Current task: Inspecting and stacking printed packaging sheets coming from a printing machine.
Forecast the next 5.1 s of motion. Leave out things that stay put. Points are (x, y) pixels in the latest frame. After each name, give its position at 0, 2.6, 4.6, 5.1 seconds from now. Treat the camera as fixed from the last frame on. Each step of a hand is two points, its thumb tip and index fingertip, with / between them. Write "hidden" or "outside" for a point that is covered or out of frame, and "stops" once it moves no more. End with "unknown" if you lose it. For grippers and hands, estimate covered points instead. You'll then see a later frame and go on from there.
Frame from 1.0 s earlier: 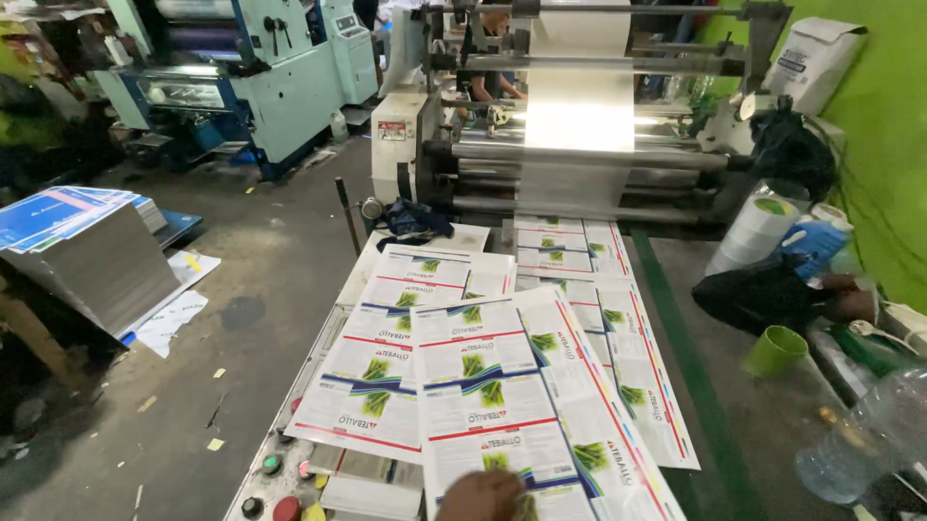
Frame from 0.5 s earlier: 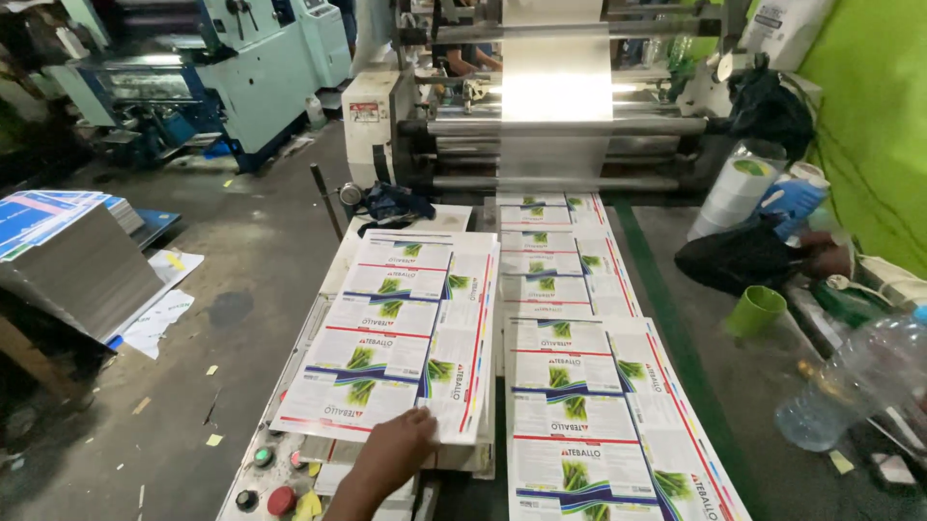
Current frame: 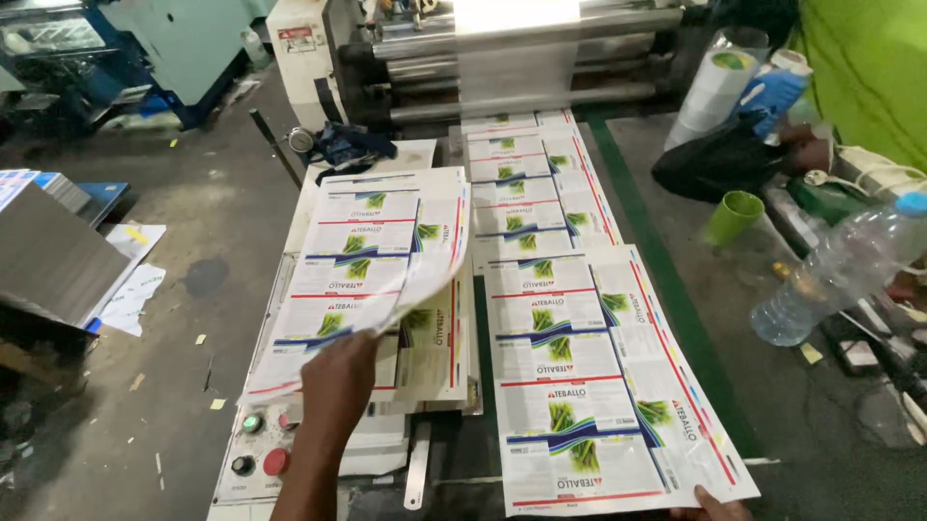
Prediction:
printed packaging sheet: hidden (369, 279) (464, 320) (539, 342)
printed packaging sheet: hidden hidden (322, 268) (360, 282)
left hand: (381, 352)/(379, 356) (408, 371)/(409, 370) (461, 395)/(457, 378) (411, 395)/(405, 383)

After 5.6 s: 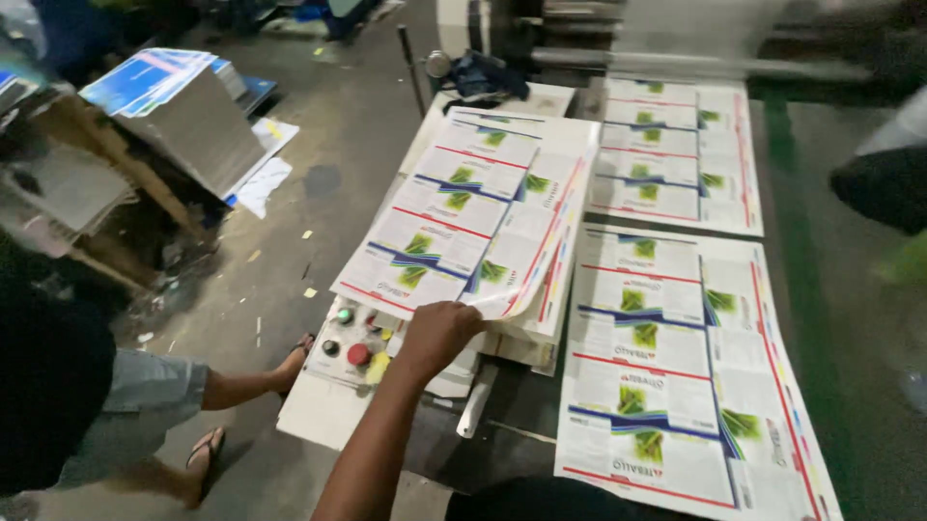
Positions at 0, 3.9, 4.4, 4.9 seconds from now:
printed packaging sheet: (471, 217) (653, 160) stops
printed packaging sheet: hidden (420, 310) (481, 273) (466, 267)
left hand: (485, 325)/(471, 328) (612, 420)/(616, 410) (521, 387)/(518, 334) (489, 349)/(470, 299)

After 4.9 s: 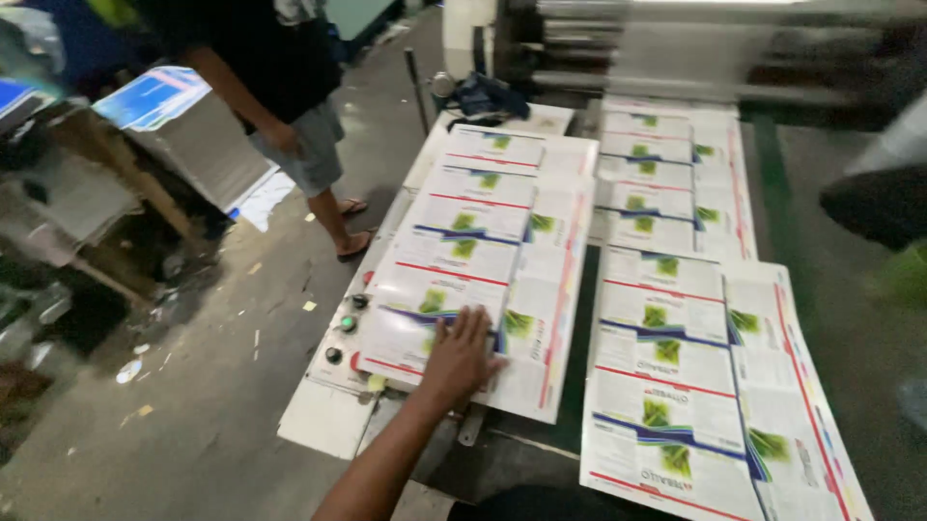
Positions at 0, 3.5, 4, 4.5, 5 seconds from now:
printed packaging sheet: (478, 285) (703, 130) (703, 130) (703, 130) hidden
printed packaging sheet: hidden (688, 354) (749, 253) (692, 177) (692, 177)
printed packaging sheet: hidden (469, 233) (509, 235) (496, 221) (482, 212)
left hand: (505, 362)/(486, 314) (329, 378)/(281, 352) (494, 346)/(501, 314) (485, 321)/(482, 319) (478, 284)/(467, 283)

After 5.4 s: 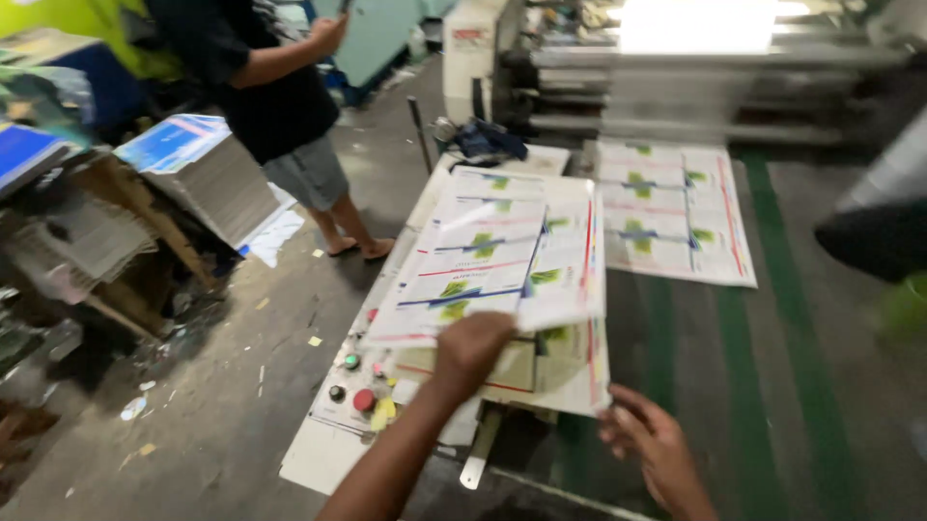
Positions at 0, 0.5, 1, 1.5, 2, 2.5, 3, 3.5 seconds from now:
printed packaging sheet: (485, 258) (683, 355) (716, 357) (690, 272) (720, 181) stops
printed packaging sheet: (543, 362) (534, 281) (483, 312) (471, 306) (491, 301) (647, 338) (698, 381) (694, 334)
printed packaging sheet: hidden hidden hidden hidden hidden (478, 268) (495, 262) (500, 269)
left hand: (502, 337)/(509, 325) (564, 392)/(553, 351) (440, 357)/(421, 326) (471, 439)/(461, 369) (481, 411)/(488, 392) (605, 459)/(607, 424) (509, 388)/(506, 348) (505, 359)/(507, 358)
right hand: (625, 413)/(616, 389) (752, 490)/(745, 481) (770, 503)/(766, 492) (718, 370)/(715, 362) (671, 390)/(670, 376) (703, 477)/(694, 471) outside (744, 443)/(734, 434)

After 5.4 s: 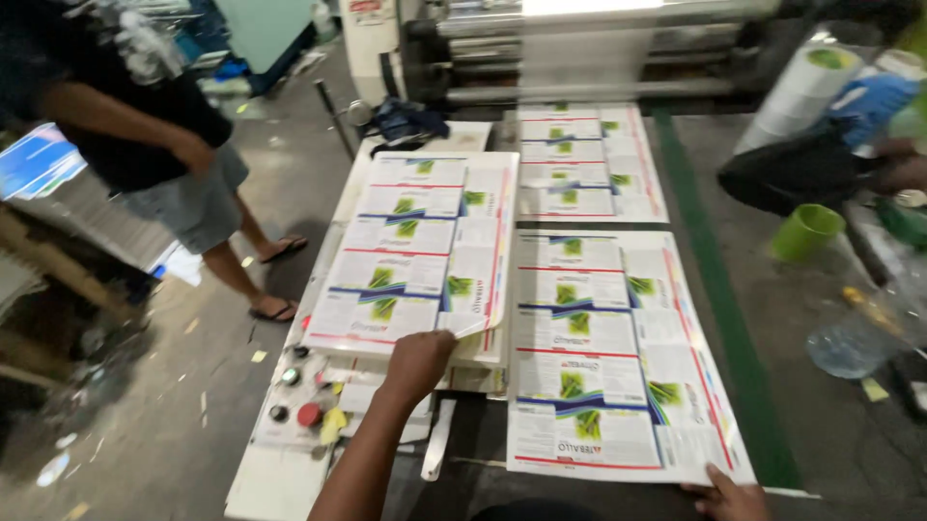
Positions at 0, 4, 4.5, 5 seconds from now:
printed packaging sheet: (413, 253) (581, 159) stops
printed packaging sheet: hidden (516, 356) (578, 366) (618, 372)
printed packaging sheet: hidden (391, 264) (411, 255) (415, 253)
left hand: (450, 347)/(450, 349) (532, 419)/(530, 399) (452, 364)/(448, 338) (442, 363)/(434, 367)

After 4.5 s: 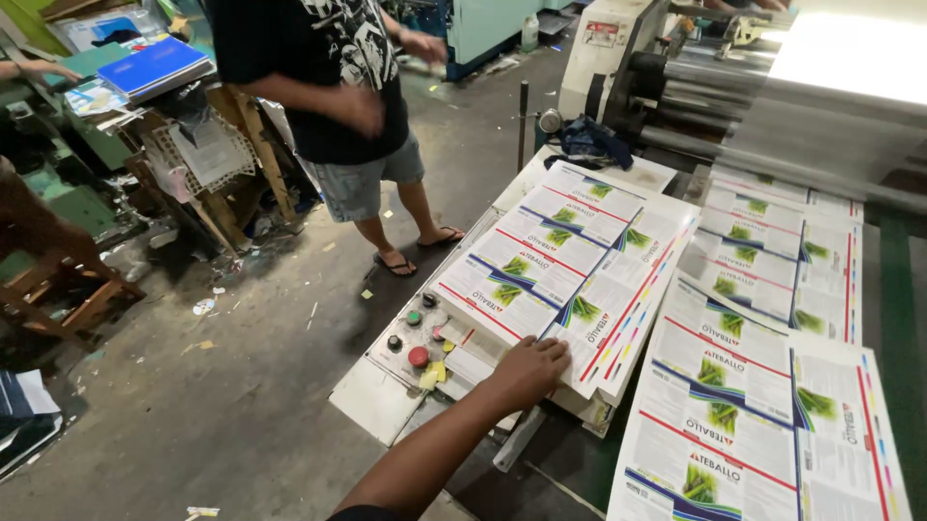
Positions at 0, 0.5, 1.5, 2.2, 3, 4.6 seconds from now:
printed packaging sheet: (706, 450) (738, 483) (837, 282) (837, 282) (837, 282) hidden
printed packaging sheet: (565, 271) (573, 270) (611, 309) (724, 432) (744, 480) (779, 287)
printed packaging sheet: hidden hidden hidden (555, 274) (575, 277) hidden
left hand: (558, 386)/(564, 360) (551, 380)/(542, 380) (606, 441)/(630, 427) (557, 410)/(568, 369) (550, 358)/(550, 351) (565, 394)/(557, 349)

